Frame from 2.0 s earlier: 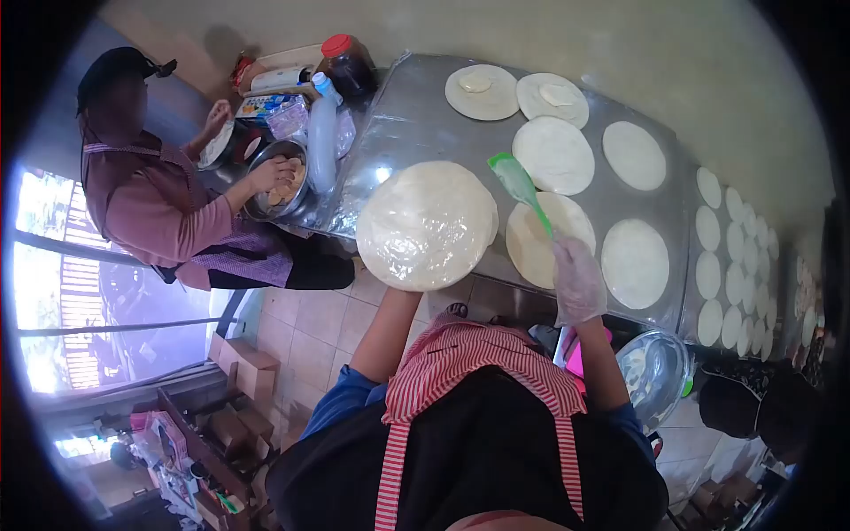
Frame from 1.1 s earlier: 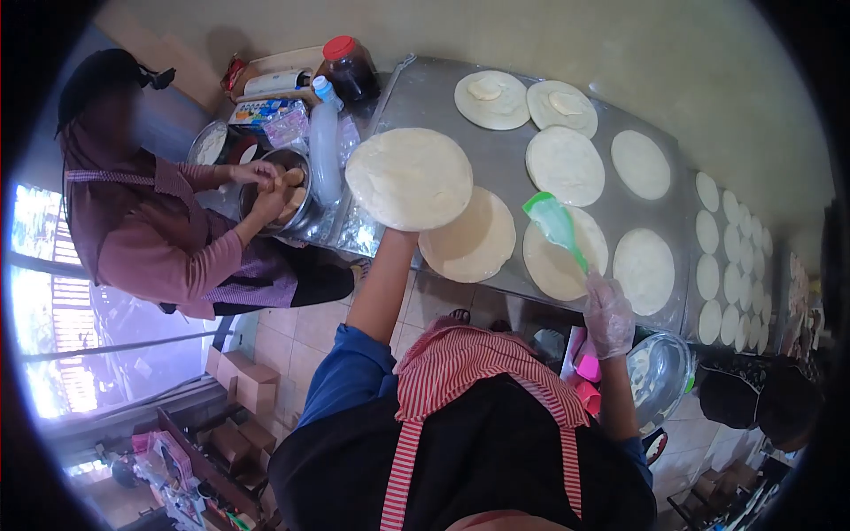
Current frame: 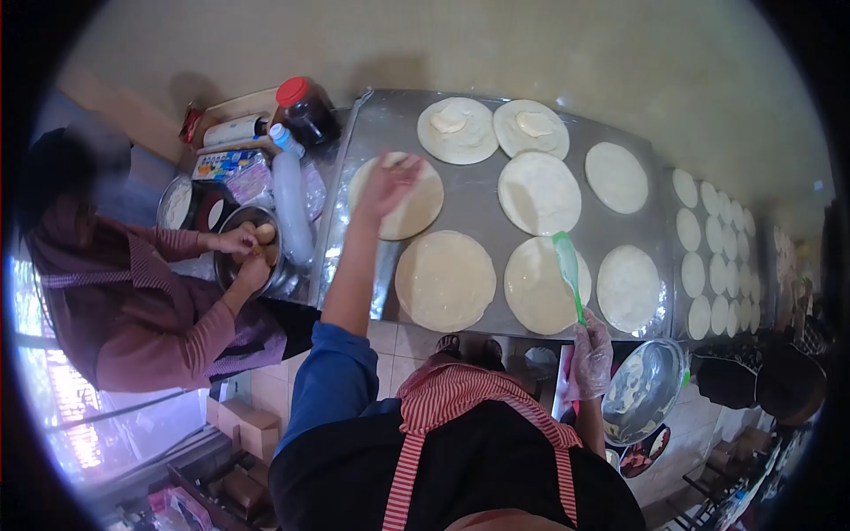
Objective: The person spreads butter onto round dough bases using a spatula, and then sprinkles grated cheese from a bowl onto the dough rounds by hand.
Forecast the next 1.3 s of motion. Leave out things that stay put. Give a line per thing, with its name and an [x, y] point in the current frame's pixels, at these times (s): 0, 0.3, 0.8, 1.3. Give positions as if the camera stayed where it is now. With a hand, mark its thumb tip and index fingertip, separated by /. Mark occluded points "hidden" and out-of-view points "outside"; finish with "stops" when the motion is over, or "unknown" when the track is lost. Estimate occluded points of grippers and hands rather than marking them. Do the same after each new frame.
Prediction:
green spatula: [571, 276] [593, 304] [590, 316] [538, 280]
round dough base: [458, 130] [458, 127] [440, 122] [425, 126]
left hand: [383, 149]/[413, 156] [441, 157]/[461, 155] [411, 124]/[432, 113] [397, 136]/[411, 121]
right hand: [581, 330]/[583, 316] [592, 356]/[597, 342] [585, 364]/[593, 347] [562, 335]/[561, 312]

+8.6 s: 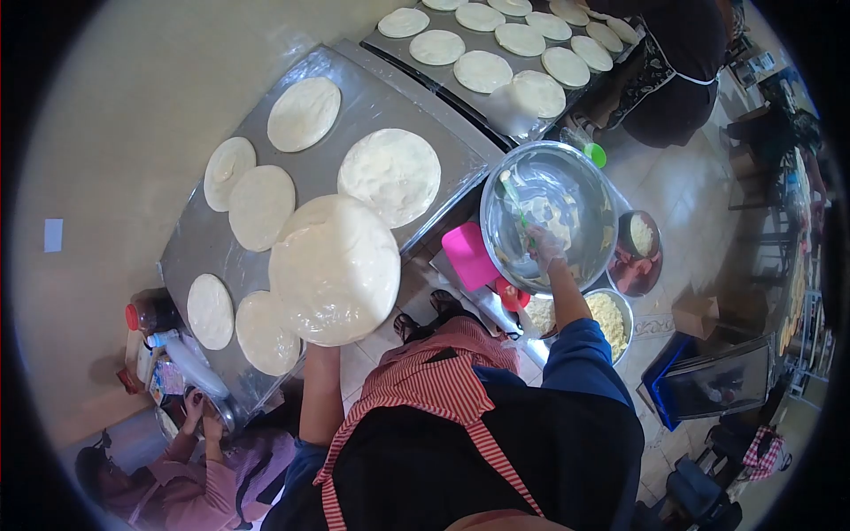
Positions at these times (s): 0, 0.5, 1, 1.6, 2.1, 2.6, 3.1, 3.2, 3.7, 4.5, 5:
green spatula: [521, 215] [526, 192] [401, 251] [252, 253] [236, 274] [231, 278] [232, 351] [233, 353] [202, 313] [230, 303] [220, 288]
right hand: [529, 228]/[524, 228] [548, 236]/[542, 224] [486, 276]/[460, 261] [320, 263]/[293, 260] [289, 270]/[268, 266] [277, 265]/[256, 261] [265, 314]/[238, 321] [265, 313]/[238, 321] [239, 295]/[217, 297] [267, 284]/[254, 276] [256, 279]/[245, 272]

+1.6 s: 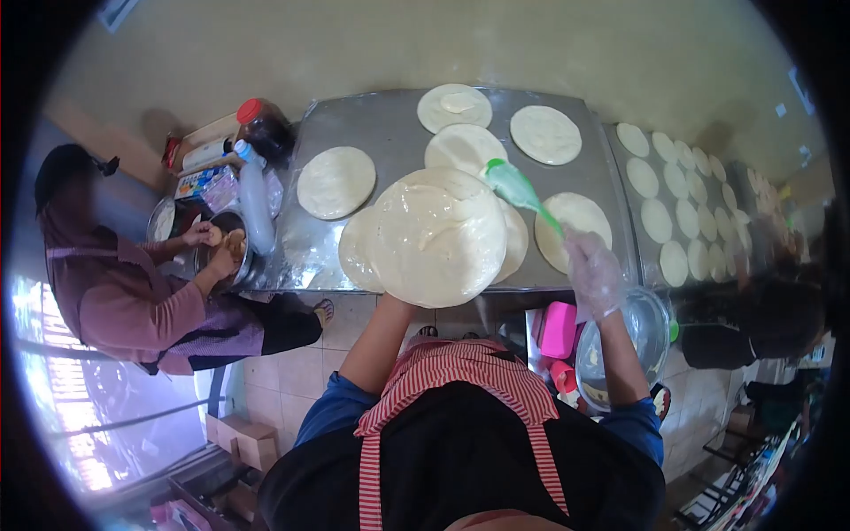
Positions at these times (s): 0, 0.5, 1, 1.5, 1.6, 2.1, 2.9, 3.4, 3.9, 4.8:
green spatula: [526, 198] [486, 193] [481, 191] [433, 239] [429, 241] [449, 187] [470, 207] [476, 189] [431, 220] [470, 219]
round dough base: hidden hidden [430, 267] [431, 269] [431, 268] [429, 270] [415, 263] [419, 267] [418, 271] [389, 261]
right hand: [569, 254]/[562, 236] [537, 235]/[527, 218] [539, 226]/[524, 206] [523, 247]/[497, 229] [521, 247]/[494, 229] [521, 216]/[497, 196] [539, 231]/[529, 216] [529, 219]/[520, 205] [502, 226]/[493, 217] [511, 263]/[509, 254]

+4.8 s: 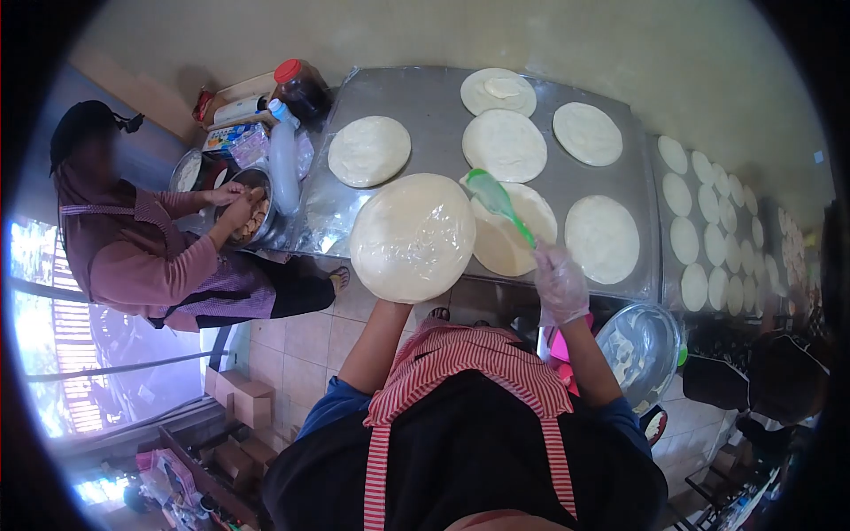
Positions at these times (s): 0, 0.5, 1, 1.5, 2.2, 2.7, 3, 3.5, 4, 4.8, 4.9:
green spatula: [503, 207] [488, 222] [506, 227] [504, 220] [473, 309] [481, 279] [499, 276] [500, 229] [507, 214] [538, 188] [555, 184]
round dough base: [413, 238] [414, 242] [413, 228] [405, 222] [393, 220] [383, 225] [375, 228] [366, 182] [403, 92] [417, 92] [417, 92]
left hand: [382, 245]/[403, 227] [380, 252]/[401, 233] [388, 237]/[409, 220] [389, 233]/[410, 218] [385, 223]/[407, 210] [387, 220]/[409, 209] [383, 225]/[403, 214] [363, 164]/[385, 159] [392, 62]/[412, 66] [389, 72]/[404, 89] [413, 91]/[429, 114]
right hand: [538, 259]/[538, 250] [533, 266]/[533, 254] [531, 281]/[529, 265] [549, 272]/[549, 268] [531, 329]/[528, 316] [533, 318]/[528, 301] [547, 313]/[538, 296] [539, 278]/[536, 259] [520, 262]/[526, 249] [546, 238]/[552, 229] [557, 235]/[564, 228]

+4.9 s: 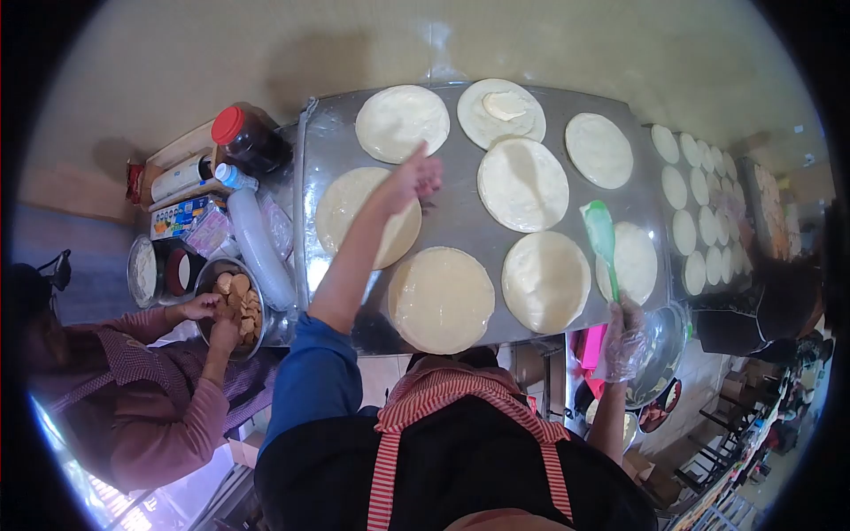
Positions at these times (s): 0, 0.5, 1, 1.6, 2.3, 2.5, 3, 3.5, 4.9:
green spatula: [606, 250] [635, 263] [648, 269] [632, 256] [650, 261] [659, 267] [638, 249] [598, 219] [572, 228]
round dough base: [522, 183] [526, 185] [530, 193] [507, 208] [523, 204] stops
left hand: [419, 140]/[436, 162] [463, 137]/[475, 171] [444, 159]/[496, 175] [394, 174]/[441, 203] [478, 107]/[473, 128] [489, 106]/[485, 122] [466, 102]/[492, 93] unknown
right hand: [613, 308]/[618, 298] [640, 319]/[643, 309] [652, 320]/[654, 312] [644, 306]/[645, 297] [654, 311]/[656, 302] [657, 316]/[658, 308] [645, 303]/[642, 288] [627, 270]/[622, 251] [608, 276]/[602, 255]

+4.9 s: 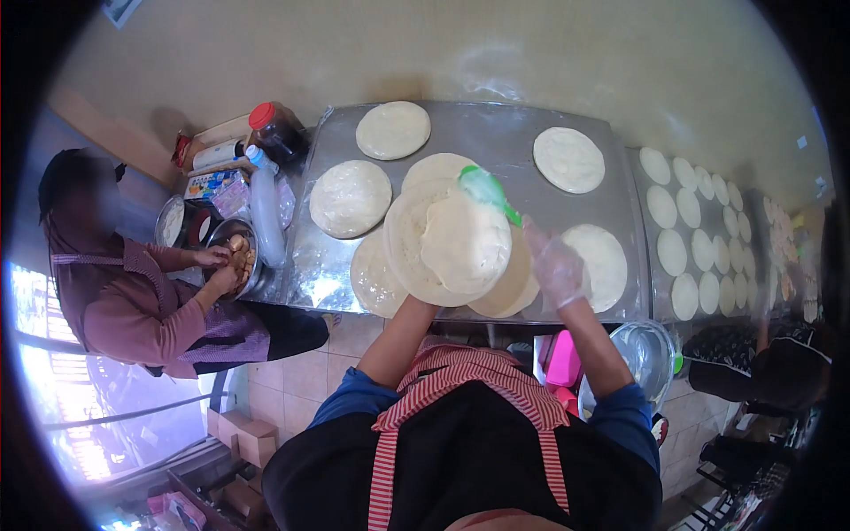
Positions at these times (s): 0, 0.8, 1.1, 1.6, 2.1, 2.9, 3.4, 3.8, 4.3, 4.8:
green spatula: [495, 198] [506, 226] [504, 241] [546, 230] [512, 259] [489, 280] [486, 263] [480, 284] [480, 287] [464, 289]
right hand: [537, 247]/[529, 226] [549, 278]/[541, 261] [558, 287]/[550, 273] [578, 287]/[574, 269] [557, 308]/[549, 292] [550, 317]/[537, 294] [542, 304]/[529, 283] [543, 319]/[531, 299] [541, 325]/[530, 312] [528, 325]/[509, 307]

